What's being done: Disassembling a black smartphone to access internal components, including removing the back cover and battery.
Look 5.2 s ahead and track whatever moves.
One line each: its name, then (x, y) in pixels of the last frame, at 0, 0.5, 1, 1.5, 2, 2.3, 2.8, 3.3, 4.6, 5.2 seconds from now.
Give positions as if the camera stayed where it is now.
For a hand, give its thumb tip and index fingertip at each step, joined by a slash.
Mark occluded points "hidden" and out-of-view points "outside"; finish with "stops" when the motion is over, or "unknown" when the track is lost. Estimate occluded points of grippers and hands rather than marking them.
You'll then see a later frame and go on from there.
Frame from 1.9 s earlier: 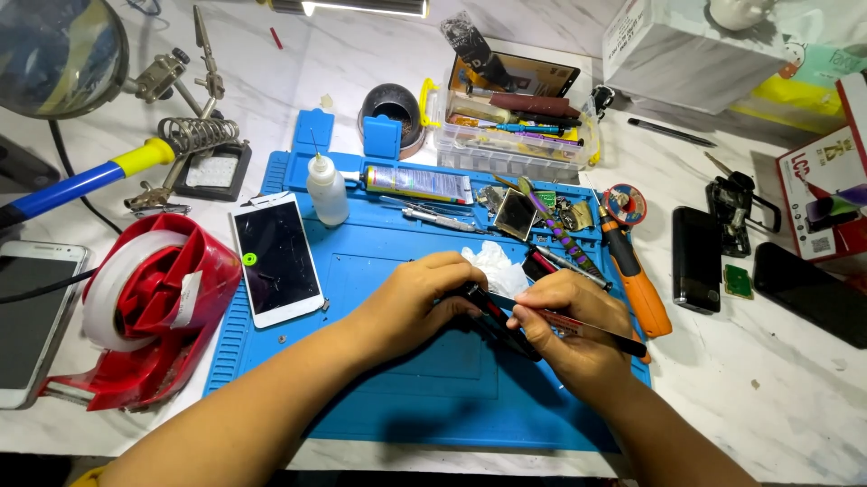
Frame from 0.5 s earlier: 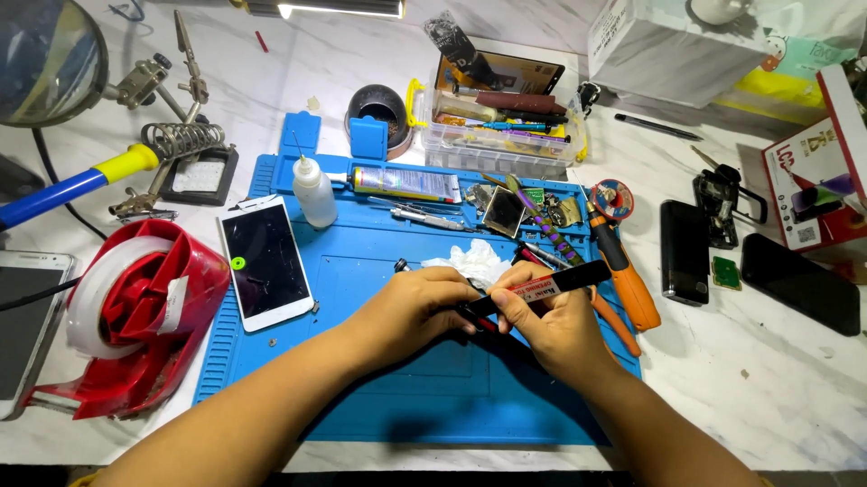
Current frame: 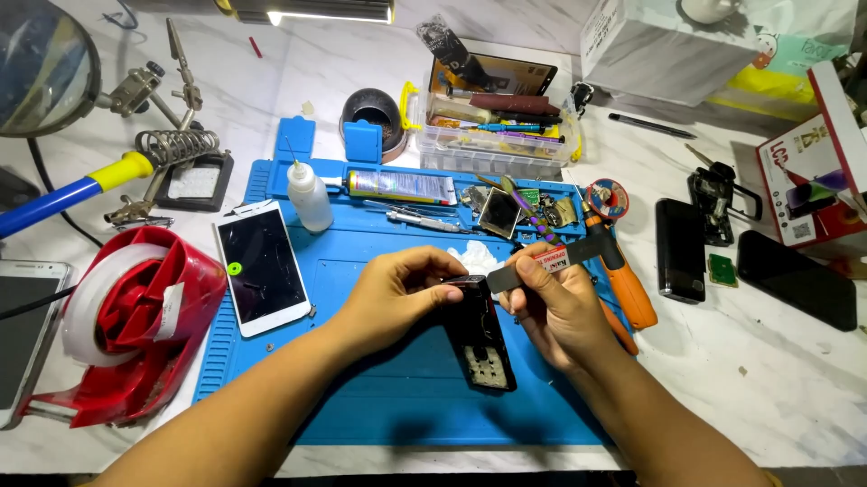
black smartphone with red trim: (477, 331) (477, 333) (478, 321) (385, 266) (411, 273) (430, 283) (480, 317) (475, 319) (463, 326) (466, 326)
flat metal pry tool with red and white label: (549, 262) (546, 291) (549, 355) (495, 271) (481, 266) stops
silver precision screwdriver: hidden hidden hidden (440, 292) (455, 295) (530, 243) (537, 252) (582, 237) hidden hidden
red precision screwdriver with black cap: (524, 260) (524, 260) (524, 260) (524, 260) (524, 260) (524, 260) (524, 260) (524, 260) (523, 266) (562, 243)
left hand: (465, 291)/(464, 270) (462, 293)/(467, 280) (461, 294)/(455, 286) (363, 196)/(378, 195) (402, 226)/(409, 212) (418, 245)/(425, 228) (460, 293)/(458, 272) (466, 300)/(462, 277) (463, 296)/(469, 273) (463, 297)/(470, 274)
right hand: (519, 260)/(508, 266) (513, 292)/(504, 289) (502, 325)/(499, 312) (500, 284)/(526, 305) (461, 301)/(451, 284) (526, 268)/(510, 252) (530, 280)/(514, 266) (563, 250)/(555, 273) (536, 274)/(538, 274) (579, 221)/(564, 225)

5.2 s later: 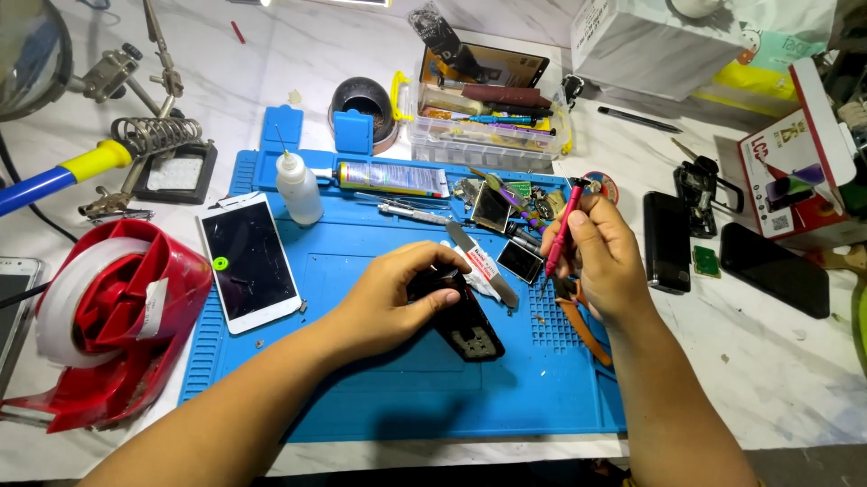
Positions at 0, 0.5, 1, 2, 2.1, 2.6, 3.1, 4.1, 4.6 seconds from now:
black smartphone with red trim: (463, 318) (468, 324) (469, 329) (478, 329) (475, 318) (470, 321) (468, 322) (452, 300) (454, 298)
red precision screwdriver with black cap: (562, 233) (560, 270) (555, 290) (543, 292) (548, 273) (533, 287) (523, 272) (550, 291) (547, 291)
left hand: (460, 289)/(467, 266) (465, 303)/(472, 281) (463, 302)/(470, 283) (462, 299)/(474, 282) (453, 292)/(466, 279) (441, 292)/(445, 289) (444, 292)/(443, 290) (419, 268)/(430, 270) (419, 268)/(436, 266)
right hand: (575, 211)/(559, 216) (539, 278)/(561, 259) (518, 291)/(551, 288) (500, 294)/(516, 292) (522, 277)/(539, 275) (496, 296)/(515, 293) (499, 281)/(511, 277) (516, 301)/(539, 305) (512, 304)/(530, 306)

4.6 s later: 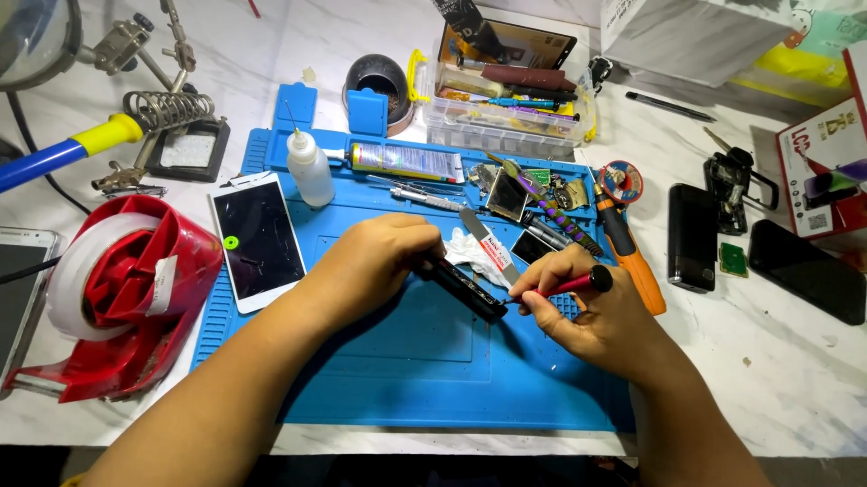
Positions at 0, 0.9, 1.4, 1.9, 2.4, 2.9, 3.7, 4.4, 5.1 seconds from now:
black smartphone with red trim: (463, 288) (464, 311) (469, 307) (470, 306) (472, 306) (473, 306) (472, 305) (475, 306) (480, 307)
red precision screwdriver with black cap: (561, 287) (559, 292) (567, 307) (568, 291) (571, 283) (569, 280) (561, 326) (576, 281) (580, 295)
left hand: (428, 256)/(446, 255) (444, 318)/(442, 295) (445, 312)/(439, 301) (446, 312)/(441, 301) (450, 310)/(442, 302) (452, 311)/(444, 303) (452, 309)/(444, 301) (451, 309)/(444, 301) (458, 312)/(448, 302)
right hand: (523, 298)/(542, 300) (517, 291)/(534, 301) (520, 296)/(541, 326) (516, 281)/(535, 304) (539, 265)/(536, 288) (545, 257)/(535, 288) (533, 296)/(526, 314) (552, 251)/(533, 289) (559, 264)/(541, 295)

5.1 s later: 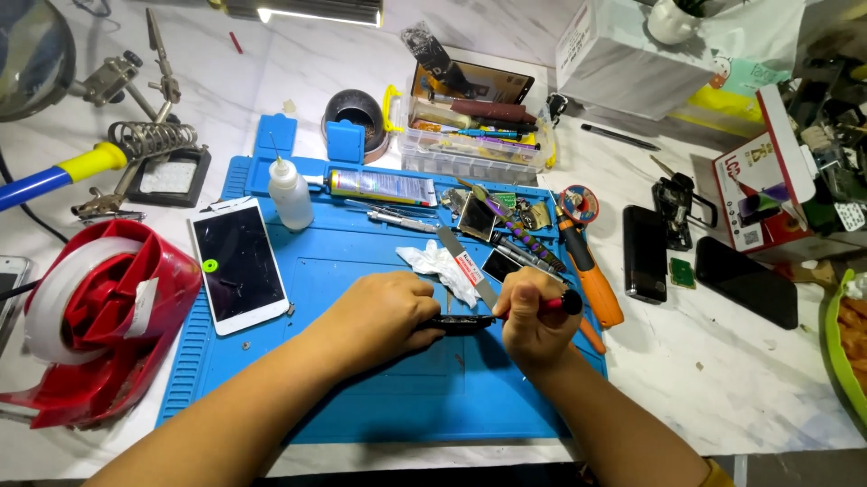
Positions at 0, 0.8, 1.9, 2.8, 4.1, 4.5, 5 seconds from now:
black smartphone with red trim: (454, 323) (454, 321) (452, 327) (436, 313) (457, 319) (464, 316) (413, 298)
red precision screwdriver with black cap: (542, 307) (539, 316) (529, 278) (535, 262) (540, 316) (543, 322) (522, 316)
left hand: (433, 329)/(423, 319) (436, 327)/(422, 323) (434, 332)/(422, 324) (447, 316)/(442, 230) (441, 315)/(442, 302) (447, 322)/(440, 302) (419, 264)/(431, 259)
right hand: (522, 279)/(508, 309) (514, 285)/(499, 314) (525, 243)/(504, 289) (519, 253)/(525, 255) (512, 307)/(522, 313) (554, 314)/(505, 313) (492, 303)/(500, 294)

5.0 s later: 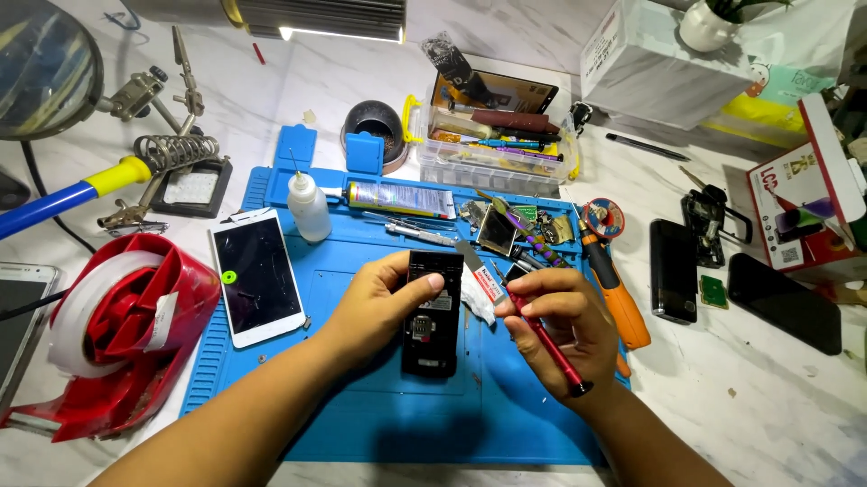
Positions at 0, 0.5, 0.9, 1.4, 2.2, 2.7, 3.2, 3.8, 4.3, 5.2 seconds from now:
black smartphone with red trim: (432, 315) (456, 318) (469, 351) (475, 355) (473, 355) (473, 353) (473, 349) (468, 354) (470, 356) (474, 350)
red precision screwdriver with black cap: (547, 341) (562, 314) (565, 331) (563, 340) (562, 322) (564, 342) (561, 339) (543, 312) stops
left hand: (439, 281)/(451, 274) (448, 341)/(448, 316) (461, 358)/(461, 348) stops
right hand: (515, 326)/(524, 316) (553, 314)/(543, 302) (552, 317)/(541, 333) (534, 325)/(540, 352) (559, 296)/(544, 335) (567, 335)/(551, 353) (550, 311)/(538, 345) (547, 266)/(527, 322) (547, 261)/(532, 314) (555, 262)/(535, 311)

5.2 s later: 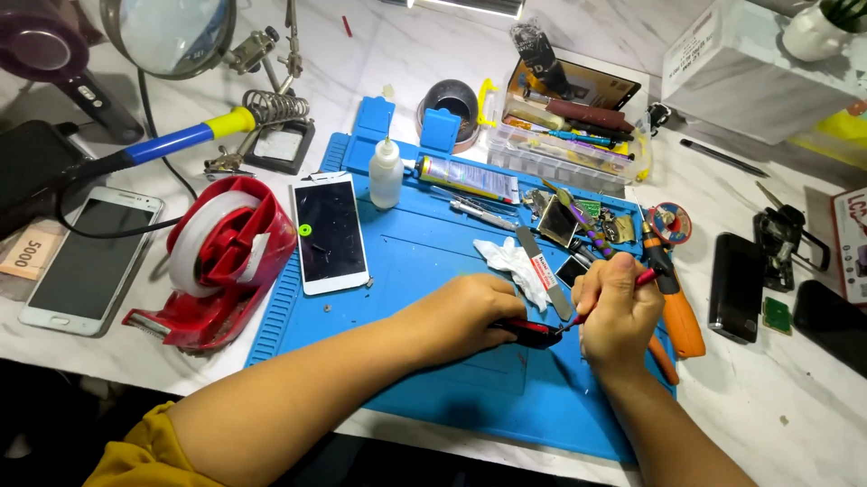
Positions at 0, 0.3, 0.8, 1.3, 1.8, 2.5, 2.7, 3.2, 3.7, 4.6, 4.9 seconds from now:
red precision screwdriver with black cap: (610, 298) (585, 291) (635, 309) (623, 324) (626, 325) (607, 298) (604, 302) (607, 330) (596, 291) (612, 301) (642, 314)
right hand: (625, 254)/(597, 300) (587, 247)/(576, 297) (657, 269)/(618, 309) (623, 294)/(596, 322) (625, 297)/(595, 324) (622, 255)/(593, 301) (614, 256)/(584, 307) (592, 292)/(573, 324) (606, 247)/(584, 295) (627, 258)/(595, 304) (662, 277)/(624, 311)

